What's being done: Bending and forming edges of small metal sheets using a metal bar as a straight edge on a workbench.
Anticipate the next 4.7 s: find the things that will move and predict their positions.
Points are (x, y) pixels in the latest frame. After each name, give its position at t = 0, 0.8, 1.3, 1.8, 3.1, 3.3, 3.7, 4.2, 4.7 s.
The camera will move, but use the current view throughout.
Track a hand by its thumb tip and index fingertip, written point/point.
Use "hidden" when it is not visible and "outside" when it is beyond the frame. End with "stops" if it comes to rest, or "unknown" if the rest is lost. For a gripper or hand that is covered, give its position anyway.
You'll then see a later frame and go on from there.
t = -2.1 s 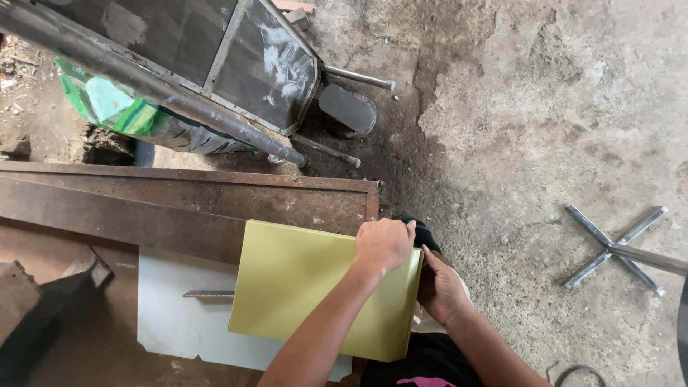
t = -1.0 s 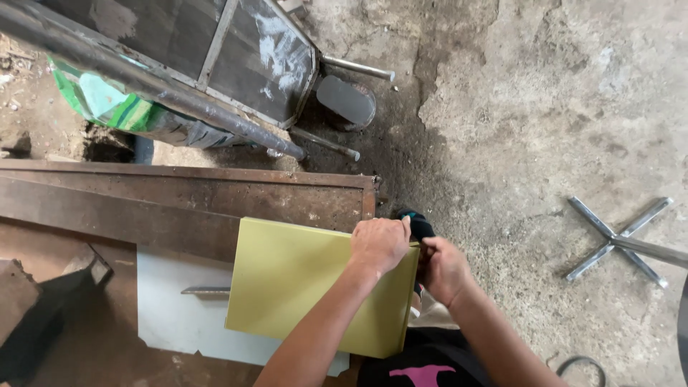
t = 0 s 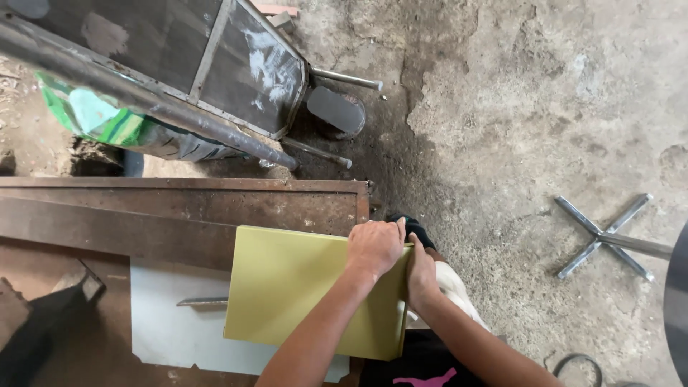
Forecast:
yellow and grey sheet metal tray: (317, 292) (322, 291) (327, 301) (341, 250) (340, 244) (340, 248) (338, 236) (340, 245) (347, 270)
left hand: (403, 220)/(390, 244) (407, 222)/(392, 243) (370, 289)/(355, 264) (392, 253)/(384, 220) (398, 247)/(375, 217) (401, 250)/(378, 219) (401, 248)/(377, 218) (401, 255)/(378, 225) (397, 336)/(379, 295)
right hand: (416, 235)/(399, 247) (420, 238)/(403, 248) (409, 285)/(406, 289) (422, 279)/(418, 272) (421, 267)/(420, 265) (444, 238)/(423, 248) (435, 219)/(415, 214) (429, 225)/(409, 220) (440, 231)/(426, 237)

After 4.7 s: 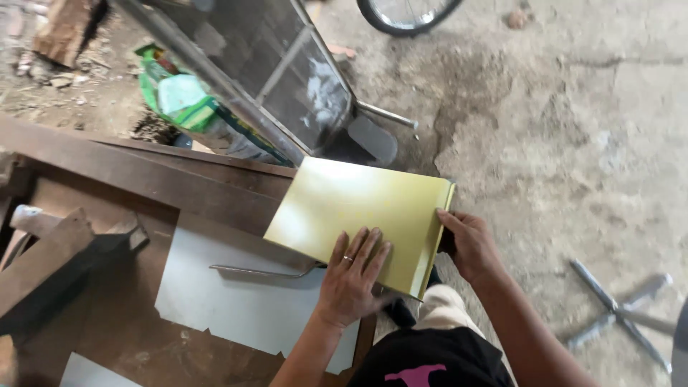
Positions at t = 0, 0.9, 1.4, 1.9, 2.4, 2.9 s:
yellow and grey sheet metal tray: (360, 226) (333, 227) (329, 235) (328, 234) (323, 236) (315, 225)
left hand: (394, 288)/(385, 243) (271, 225)/(286, 226) (265, 231)/(283, 239) (268, 232)/(283, 243) (270, 232)/(281, 234) (272, 223)/(284, 236)
right hand: (444, 210)/(432, 217) (225, 200)/(289, 218) (230, 213)/(276, 222) (238, 217)/(287, 234) (216, 205)/(280, 219) (272, 174)/(331, 204)

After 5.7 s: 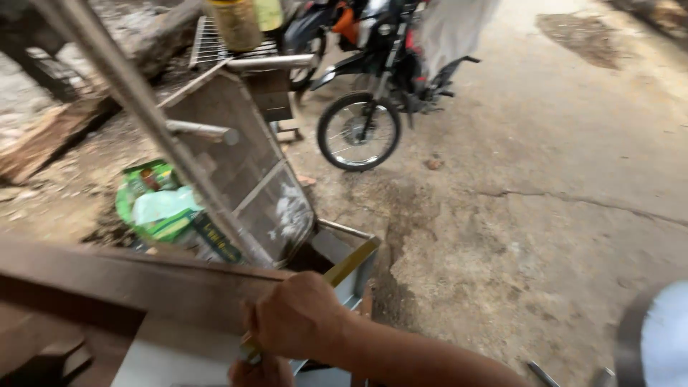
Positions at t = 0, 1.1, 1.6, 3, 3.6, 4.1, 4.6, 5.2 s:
yellow and grey sheet metal tray: (339, 288) (313, 375) outside (356, 368) (350, 326) (327, 363) (326, 365) (370, 365)
right hand: (249, 313)/(285, 329) (357, 317)/(355, 308) (365, 317)/(359, 314) (406, 271)/(400, 287) (395, 273)/(382, 267) (384, 299)/(352, 284) (351, 331)/(329, 303) (440, 308)/(450, 315)

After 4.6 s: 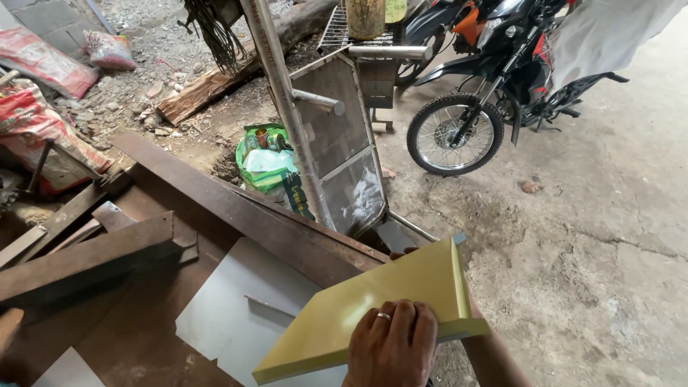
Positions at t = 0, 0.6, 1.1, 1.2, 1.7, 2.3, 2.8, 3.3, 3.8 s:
yellow and grey sheet metal tray: (376, 306) (417, 314) (344, 331) (345, 332) (334, 336) (342, 336) (379, 336) (380, 340) (372, 343)
left hand: (424, 322)/(418, 306) (377, 251)/(369, 269) (403, 298)/(387, 292) (404, 305)/(389, 296) (408, 324)/(394, 311) (400, 322)/(388, 312) (316, 276)/(318, 287) (317, 285)/(315, 296) (310, 299)/(309, 299)
right hand: (402, 289)/(386, 263) (494, 287)/(503, 298) (433, 278)/(430, 288) (433, 281)/(428, 289) (437, 306)/(433, 311) (429, 313)/(439, 303) (484, 288)/(458, 292) (490, 304)/(463, 305) (468, 317)/(464, 311)

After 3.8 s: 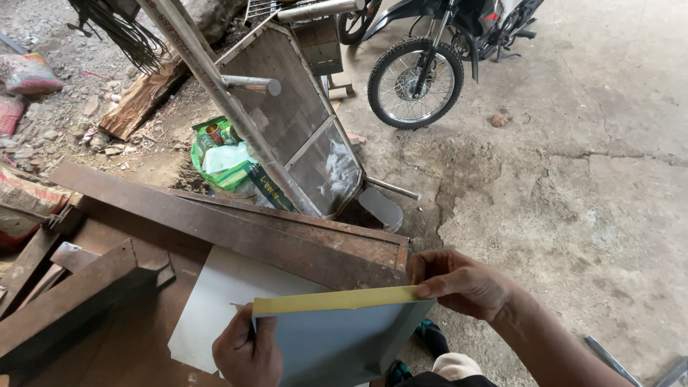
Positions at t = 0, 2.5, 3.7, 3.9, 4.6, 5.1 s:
yellow and grey sheet metal tray: (335, 335) hidden outside outside outside outside
long rusty metal bar: (224, 229) (277, 241) (291, 241) stops
bent metal beater tool with black handle: (237, 305) (237, 305) (237, 305) (237, 305) (300, 324) (349, 303)
right hand: (424, 291)/(422, 285) (411, 278)/(408, 287) (473, 272)/(462, 254) (445, 332)/(422, 319) (345, 310)/(332, 296) (420, 295)/(412, 279)

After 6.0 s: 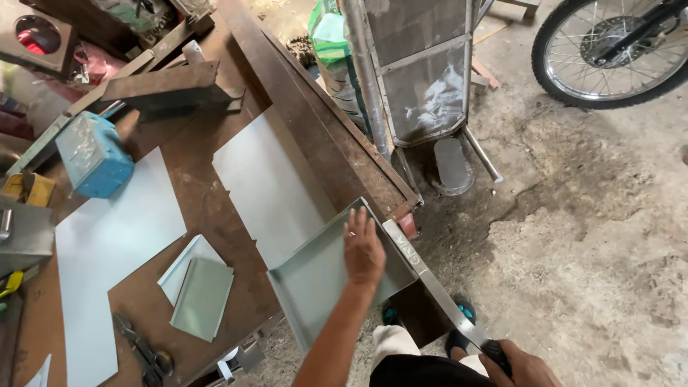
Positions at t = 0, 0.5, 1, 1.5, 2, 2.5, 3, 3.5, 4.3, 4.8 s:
yellow and grey sheet metal tray: (339, 279) (334, 277) (327, 273) (331, 271) (327, 273) (335, 263) (312, 275) (401, 344) (385, 307) (383, 302)
bent metal beater tool with black handle: (443, 299) (441, 310) (425, 311) (436, 307) (415, 282) (471, 286) (503, 272) (462, 265) (430, 274) (431, 269)
left hand: (374, 228)/(369, 218) (390, 250)/(381, 225) (394, 253)/(379, 226) (396, 253)/(380, 228) (397, 254)/(379, 225) (408, 317)/(393, 239) (340, 310)/(346, 298) (369, 335)/(368, 328) (356, 272)/(356, 251) (352, 270)/(355, 260)
right hand: (483, 357)/(492, 351) (467, 380)/(482, 374) outside outside (434, 351)/(449, 368) (493, 348)/(498, 368) (530, 320)/(539, 341) (488, 335)/(501, 333) (422, 353)/(454, 341) (409, 339)/(444, 329)

